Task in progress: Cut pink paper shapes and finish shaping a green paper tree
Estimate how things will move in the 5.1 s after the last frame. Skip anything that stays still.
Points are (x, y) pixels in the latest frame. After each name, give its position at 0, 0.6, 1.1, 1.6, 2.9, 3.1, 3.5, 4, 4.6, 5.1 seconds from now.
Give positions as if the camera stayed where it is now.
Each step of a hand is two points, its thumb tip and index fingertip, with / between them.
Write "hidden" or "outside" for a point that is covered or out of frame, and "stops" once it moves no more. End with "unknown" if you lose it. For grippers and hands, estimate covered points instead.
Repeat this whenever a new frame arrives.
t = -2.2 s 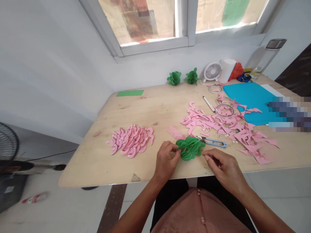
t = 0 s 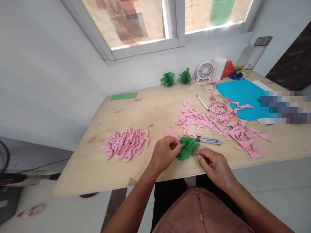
green layered paper tree: (187, 148) (186, 147) (185, 146) (185, 146) (189, 146) (188, 146) (186, 146) (185, 146) (182, 143) (175, 134)
left hand: (179, 147)/(180, 149) (179, 149)/(180, 153) (186, 165)/(187, 164) (182, 159)/(183, 161) (182, 147)/(183, 149) (182, 147)/(184, 150) (178, 147)/(180, 148) (178, 149)/(180, 148) (172, 143)/(174, 147) (166, 135)/(169, 139)
right hand: (199, 156)/(195, 158) (199, 154)/(194, 150) (194, 163)/(193, 170) (192, 163)/(191, 168) (198, 157)/(193, 158) (198, 157)/(194, 158) (196, 154)/(192, 156) (195, 153)/(191, 155) (196, 152)/(192, 154) (213, 123)/(210, 124)

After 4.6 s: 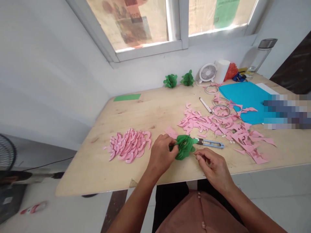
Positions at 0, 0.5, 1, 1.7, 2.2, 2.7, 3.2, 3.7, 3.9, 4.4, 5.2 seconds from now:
green layered paper tree: (185, 146) (178, 136) (183, 148) (185, 151) (186, 152) stops
left hand: (174, 146)/(177, 149) (169, 137)/(171, 141) (174, 148)/(177, 152) (176, 151)/(179, 155) (177, 154)/(180, 157) (178, 156)/(181, 155) (179, 154)/(182, 155) (180, 153)/(182, 154) (180, 153)/(182, 155) stops
right hand: (199, 156)/(194, 157) (217, 126)/(213, 127) (219, 109)/(216, 111) (216, 108)/(215, 110) (214, 107)/(213, 110) (210, 110)/(210, 111) (189, 150)/(187, 153) (191, 152)/(188, 153) (190, 152)/(187, 155) (187, 152)/(186, 154) (187, 151)/(187, 154)

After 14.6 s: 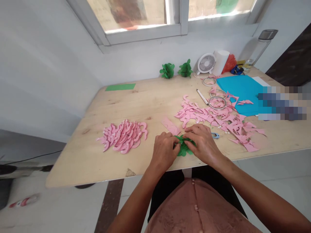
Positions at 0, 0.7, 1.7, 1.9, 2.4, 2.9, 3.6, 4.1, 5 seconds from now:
green layered paper tree: (183, 146) (183, 147) (183, 145) (183, 145) (180, 139) (181, 136) (174, 131) (171, 132) (171, 135)
left hand: (177, 144)/(179, 147) (177, 144)/(179, 147) (170, 153)/(173, 144) (169, 150)/(172, 144) (168, 141)/(168, 143) (168, 139)/(167, 139) (167, 138)/(166, 137) (166, 140)/(164, 140) (166, 141)/(166, 140)
right hand: (186, 140)/(183, 140) (182, 140)/(181, 142) (191, 135)/(188, 135) (198, 139)/(193, 136) (203, 138)/(200, 132) (178, 142)/(186, 120) (176, 136)/(178, 121) (179, 131)/(180, 124) (179, 132)/(180, 132)

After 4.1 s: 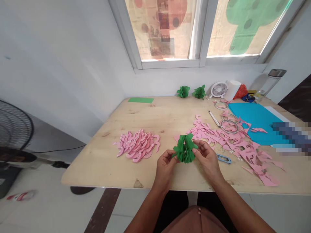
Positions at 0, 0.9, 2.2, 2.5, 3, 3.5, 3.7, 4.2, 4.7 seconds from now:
green layered paper tree: (185, 148) (185, 151) (184, 150) (185, 151) (184, 152) (182, 154) (182, 156) (180, 156) (179, 161)
left hand: (180, 156)/(178, 155) (180, 157)/(179, 156) (176, 158)/(174, 148) (177, 157)/(175, 149) (176, 159)/(175, 152) (170, 159)/(170, 154) (168, 161)/(168, 156) (171, 162)/(171, 156) (169, 170)/(170, 160)
right hand: (192, 149)/(194, 142) (193, 150)/(193, 150) (193, 154)/(194, 147) (194, 153)/(193, 145) (193, 155)/(193, 154) (194, 154)/(194, 153) (194, 155)/(195, 154) (190, 158)/(190, 158) (191, 164)/(190, 163)

